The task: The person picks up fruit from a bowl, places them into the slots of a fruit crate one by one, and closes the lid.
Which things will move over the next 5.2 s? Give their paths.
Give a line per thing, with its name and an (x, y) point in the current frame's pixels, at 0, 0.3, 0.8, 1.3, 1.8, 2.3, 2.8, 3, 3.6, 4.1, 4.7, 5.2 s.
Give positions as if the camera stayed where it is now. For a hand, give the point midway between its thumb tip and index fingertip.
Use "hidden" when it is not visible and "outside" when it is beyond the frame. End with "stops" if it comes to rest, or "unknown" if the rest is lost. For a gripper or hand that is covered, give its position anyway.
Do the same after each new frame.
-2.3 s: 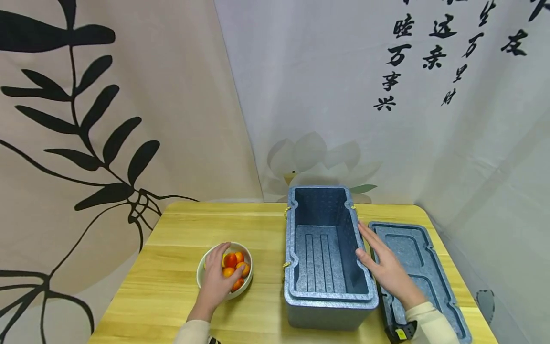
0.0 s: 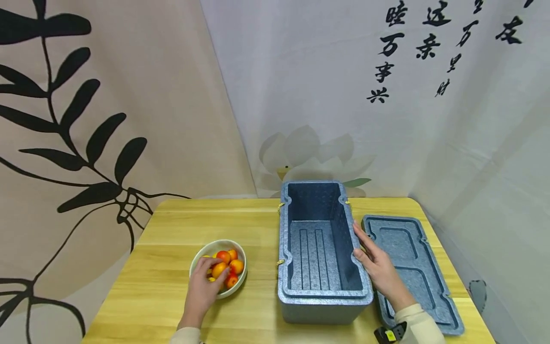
orange-red peach: (219, 270) (216, 266) (220, 255) (231, 235) (245, 219) (256, 208) (266, 200) (273, 198) (291, 192) (298, 188) (303, 191) (307, 192)
left hand: (221, 266) (218, 263) (222, 252) (234, 233) (248, 216) (258, 206) (269, 198) (275, 196) (295, 192) (302, 189) (306, 192) (309, 193)

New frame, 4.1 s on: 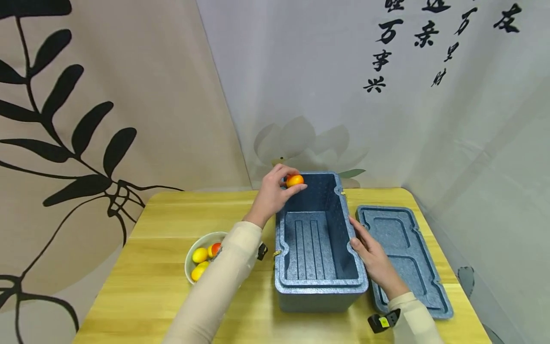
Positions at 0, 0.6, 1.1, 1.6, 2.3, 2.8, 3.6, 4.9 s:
orange-red peach: (295, 181) (300, 183) (303, 184) (301, 181) (323, 241) stops
left hand: (298, 181) (302, 184) (305, 185) (303, 181) (301, 178) (291, 177) (249, 197) (213, 257)

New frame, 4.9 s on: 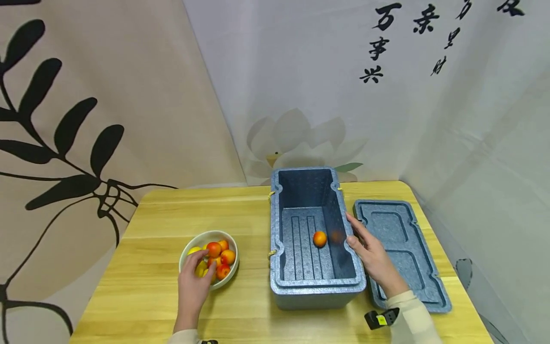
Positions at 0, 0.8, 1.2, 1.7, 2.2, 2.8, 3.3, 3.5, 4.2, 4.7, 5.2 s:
yellow lemon: (201, 269) (206, 269) (205, 269) (204, 270) (202, 270) (203, 264) (212, 253) (218, 248) (232, 229) (240, 208) (252, 182)
left hand: (207, 257) (204, 269) (203, 274) (202, 275) (202, 271) (202, 260) (210, 251) (216, 246) (227, 225) (234, 204) (249, 179)

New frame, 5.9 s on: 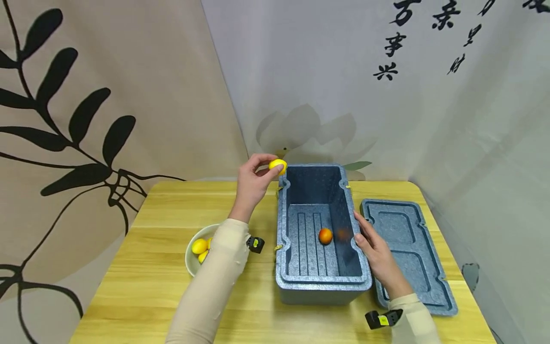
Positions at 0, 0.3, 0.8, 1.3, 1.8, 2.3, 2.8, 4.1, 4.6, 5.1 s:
yellow lemon: (278, 167) (288, 168) (300, 167) (301, 169) (318, 206) stops
left hand: (274, 163) (284, 163) (297, 163) (297, 165) (296, 165) (282, 168) (265, 179) (216, 226) (215, 237) (216, 243)

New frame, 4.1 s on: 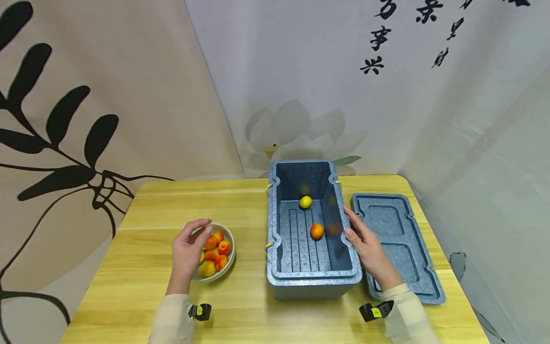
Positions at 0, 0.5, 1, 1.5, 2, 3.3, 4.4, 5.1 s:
orange-red peach: (211, 242) (211, 242) (209, 244) (209, 243) (210, 244) (207, 239) (224, 211) (245, 191)
left hand: (206, 225) (205, 237) (206, 243) (207, 242) (206, 242) (204, 238) (221, 210) (240, 190)

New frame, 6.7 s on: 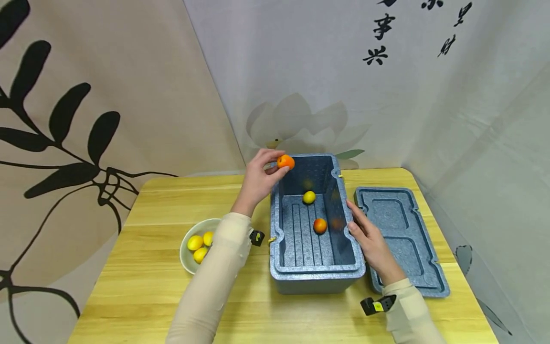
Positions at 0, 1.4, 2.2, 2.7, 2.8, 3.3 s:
orange-red peach: (285, 162) (307, 225) stops
left hand: (282, 161) (288, 168) (287, 171) (284, 176) (282, 177) (257, 182)

